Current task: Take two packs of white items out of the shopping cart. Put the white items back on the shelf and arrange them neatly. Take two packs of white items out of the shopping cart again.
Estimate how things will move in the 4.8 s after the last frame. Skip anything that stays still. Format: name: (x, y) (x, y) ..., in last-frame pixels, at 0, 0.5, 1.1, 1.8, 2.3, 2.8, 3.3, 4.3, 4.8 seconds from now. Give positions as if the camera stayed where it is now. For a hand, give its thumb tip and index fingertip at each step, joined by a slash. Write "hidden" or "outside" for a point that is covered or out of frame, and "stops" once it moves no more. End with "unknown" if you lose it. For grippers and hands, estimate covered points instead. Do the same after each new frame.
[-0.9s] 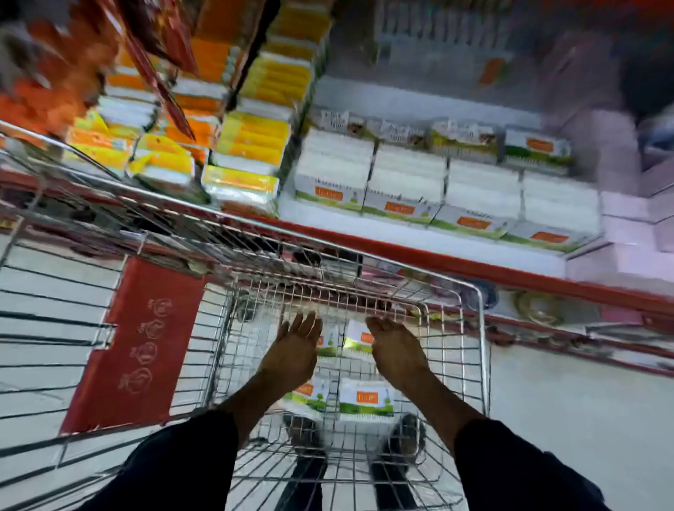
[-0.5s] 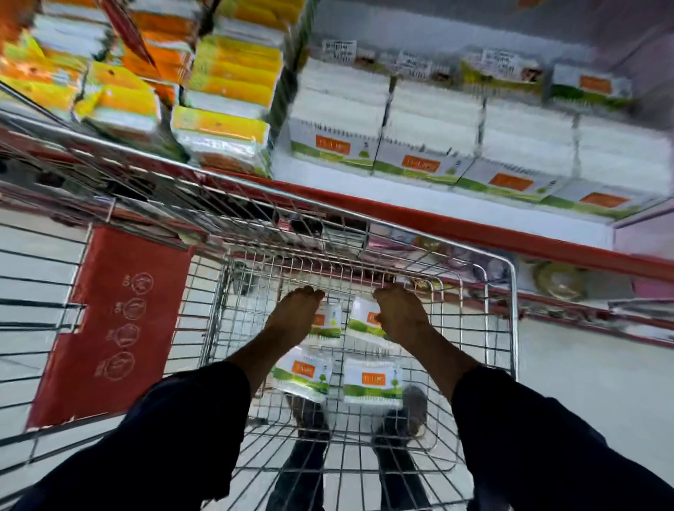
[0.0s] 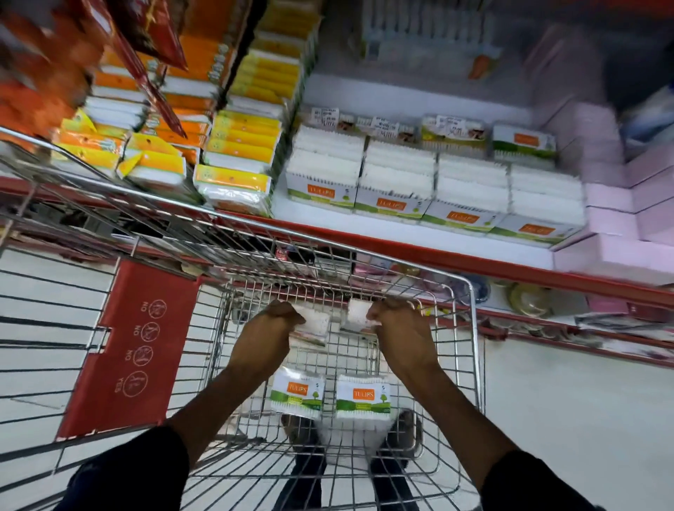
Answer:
white Tulips cotton bud pack: (307, 325) (301, 226) (321, 199) (322, 204) (322, 206) (315, 202) stops
white Tulips cotton bud pack: (365, 317) (397, 222) (392, 209) (388, 213) (389, 215) stops
white Tulips cotton bud pack: (297, 392) (297, 392) (297, 392) (297, 392) (297, 392) (297, 392) (305, 395) (418, 265) (572, 221)
white Tulips cotton bud pack: (363, 397) (363, 397) (363, 397) (363, 397) (363, 397) (363, 397) (355, 397) (525, 259) (629, 227)
left hand: (276, 338)/(299, 323) (270, 238)/(290, 220) (290, 217)/(316, 194) (293, 216)/(319, 198) (308, 220)/(320, 191) (316, 366)/(312, 319) (289, 387)/(307, 363) (379, 285)/(402, 265) (514, 240)/(541, 221)
right hand: (388, 333)/(369, 317) (433, 259)/(412, 221) (413, 229)/(392, 203) (405, 226)/(385, 206) (399, 232)/(389, 195) (356, 364)/(359, 320) (364, 389)/(361, 375) (536, 291)/(527, 261) (635, 254)/(621, 220)

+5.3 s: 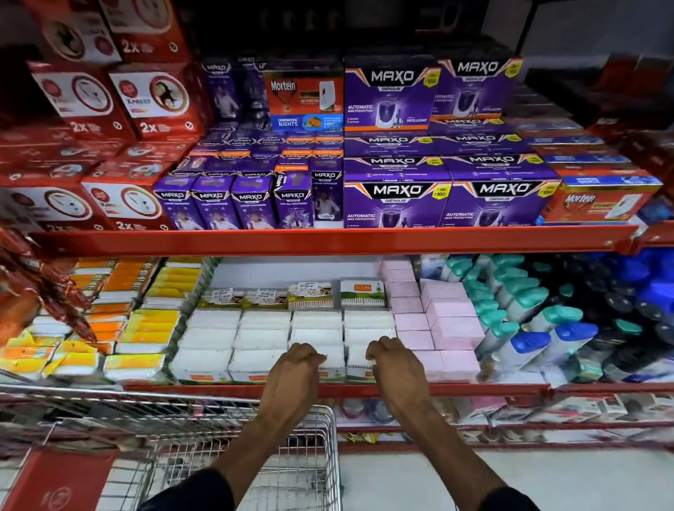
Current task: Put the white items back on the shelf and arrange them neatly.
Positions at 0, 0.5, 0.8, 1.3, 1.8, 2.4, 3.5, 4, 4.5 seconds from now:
left hand: (309, 379)/(324, 365) (305, 380)/(324, 364) (306, 388)/(321, 366) (304, 385)/(323, 363) (299, 379)/(324, 355) (235, 395)/(246, 363) (217, 397)/(209, 359) (295, 395)/(296, 358) (309, 395)/(311, 354)
right hand: (384, 377)/(369, 358) (379, 381)/(366, 359) (373, 373)/(354, 352) (378, 375)/(352, 359) (376, 374)/(354, 362) (308, 383)/(288, 357) (234, 392)/(243, 356) (339, 384)/(347, 347) (352, 383)/(360, 344)

